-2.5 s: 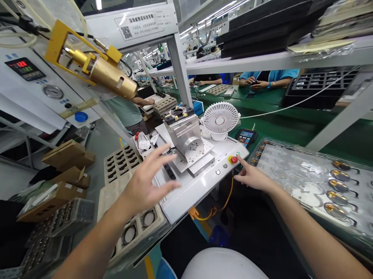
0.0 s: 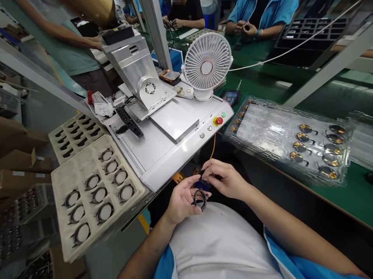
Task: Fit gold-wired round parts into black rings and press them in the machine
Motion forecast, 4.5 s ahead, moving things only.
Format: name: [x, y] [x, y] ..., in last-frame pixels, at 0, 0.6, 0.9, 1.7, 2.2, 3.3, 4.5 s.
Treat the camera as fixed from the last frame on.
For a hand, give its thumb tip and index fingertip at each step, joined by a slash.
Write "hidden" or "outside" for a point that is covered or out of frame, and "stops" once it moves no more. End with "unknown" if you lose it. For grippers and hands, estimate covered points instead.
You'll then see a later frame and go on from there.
black ring: [199, 199] [192, 198] [201, 196] [203, 197] [191, 186] [190, 187] [186, 182]
gold-wired round part: [202, 173] [195, 167] [192, 164] [203, 167] [194, 183] [195, 184] [182, 183]
left hand: [201, 212]/[199, 176] [197, 211]/[188, 173] [204, 204]/[193, 172] [207, 206]/[201, 178] [196, 200]/[186, 178] [194, 200]/[182, 180] [193, 191]/[177, 170]
right hand: [206, 176]/[204, 181] [195, 118]/[203, 117] [191, 170]/[190, 168] [198, 171]/[203, 172] [191, 190]/[200, 181] [186, 190]/[194, 180] [187, 141]/[199, 146]

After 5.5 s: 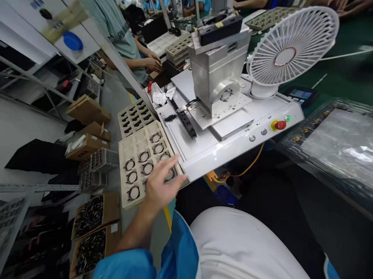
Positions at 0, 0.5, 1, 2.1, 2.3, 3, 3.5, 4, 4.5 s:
black ring: [219, 20] [219, 20] [219, 20] hidden hidden [241, 185] [234, 185] [234, 188] [245, 198]
black ring: [156, 138] [154, 138] [175, 119] [231, 15] outside outside outside outside hidden
gold-wired round part: outside outside outside outside outside outside outside outside [255, 168]
left hand: [186, 176]/[182, 155] [162, 142]/[159, 137] [174, 131]/[176, 131] [245, 54]/[230, 25] [232, 75]/[225, 27] [246, 194]/[243, 174] [239, 191]/[234, 177] [238, 194]/[234, 180] [251, 218]/[250, 179]

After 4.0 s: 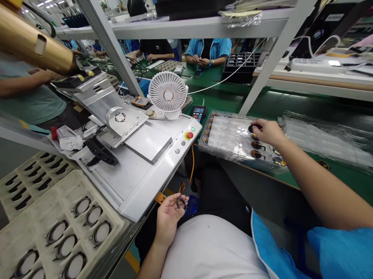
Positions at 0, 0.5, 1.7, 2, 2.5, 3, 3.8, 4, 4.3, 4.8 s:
black ring: [181, 203] [186, 209] [176, 214] [187, 212] [185, 213] [172, 206] [175, 209] [173, 209] [174, 207] [161, 201]
gold-wired round part: [252, 129] [178, 180] [158, 191] [170, 184] [174, 186] [168, 203] [171, 208] [169, 207] [169, 205] [155, 202]
left hand: [182, 209]/[179, 195] [190, 227]/[184, 189] [185, 225]/[162, 193] [196, 221]/[181, 192] [192, 221]/[185, 198] [176, 218]/[166, 197] [181, 221]/[167, 201] [180, 221]/[165, 201] [181, 218]/[166, 202] [164, 208]/[153, 197]
right hand: [250, 128]/[248, 128] [185, 183]/[176, 178] [168, 167]/[176, 170] [172, 186]/[173, 182] [173, 191]/[180, 189] [169, 207]/[180, 202] [173, 211]/[177, 198] [169, 210]/[177, 197] [166, 211]/[180, 204] [156, 189]/[167, 181]

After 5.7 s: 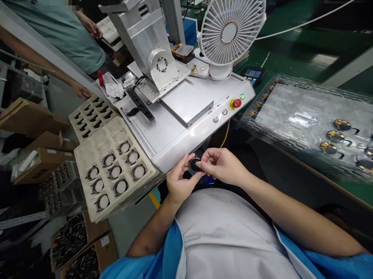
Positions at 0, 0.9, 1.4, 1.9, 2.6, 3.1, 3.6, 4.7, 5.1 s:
black ring: hidden outside outside outside outside hidden hidden [209, 165] [218, 170]
black ring: [124, 147] [124, 147] [124, 147] [120, 146] outside outside stops
gold-wired round part: [342, 125] [342, 125] [342, 125] [342, 125] [342, 125] [342, 125] [342, 125] [348, 119] [257, 129]
left hand: [203, 172]/[188, 152] [200, 175]/[199, 166] [135, 158]/[127, 147] [122, 155]/[126, 154] outside [169, 29]/outside [178, 169]/[180, 158] [212, 169]/[207, 158] [221, 178]/[218, 156]

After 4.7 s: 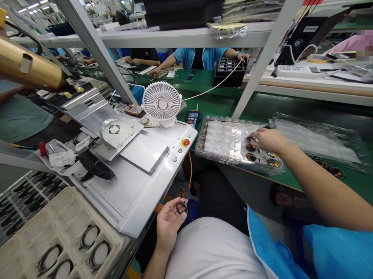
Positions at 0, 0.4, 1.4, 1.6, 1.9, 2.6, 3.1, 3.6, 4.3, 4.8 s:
black ring: [181, 208] [188, 211] [176, 225] [186, 222] [186, 226] [171, 216] [171, 218] [171, 218] [173, 218] [158, 213]
gold-wired round part: [251, 139] [204, 163] [160, 198] [175, 193] [177, 192] [179, 203] [171, 216] [172, 219] [173, 218] [158, 213]
left hand: [184, 211]/[179, 199] [192, 219]/[186, 195] [185, 233]/[161, 203] [193, 230]/[179, 199] [197, 239]/[180, 205] [178, 227]/[165, 208] [178, 232]/[164, 210] [178, 231]/[163, 211] [181, 229]/[165, 213] [161, 222]/[151, 209]
right hand: [251, 140]/[250, 140] [207, 165]/[202, 163] [164, 186]/[173, 186] [170, 201]/[172, 200] [171, 197]/[176, 198] [175, 207]/[182, 203] [170, 222]/[176, 208] [170, 222]/[175, 207] [165, 226]/[180, 213] [155, 195]/[167, 186]

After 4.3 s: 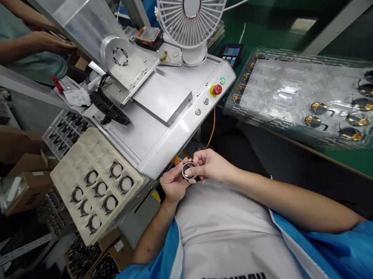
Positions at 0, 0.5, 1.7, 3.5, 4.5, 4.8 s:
black ring: [189, 170] [174, 164] [183, 167] hidden hidden hidden
black ring: [116, 170] [116, 170] [116, 170] [109, 174] outside outside
gold-wired round part: [189, 170] [174, 164] [183, 167] hidden hidden hidden
left hand: [196, 181]/[181, 165] [177, 172]/[167, 159] [192, 172]/[173, 155] [113, 179]/[116, 177] [117, 21]/outside [104, 79]/outside
right hand: [181, 176]/[196, 168] [171, 146]/[184, 140] [184, 165]/[192, 167] outside [223, 78]/[222, 57] [214, 111]/[216, 86]

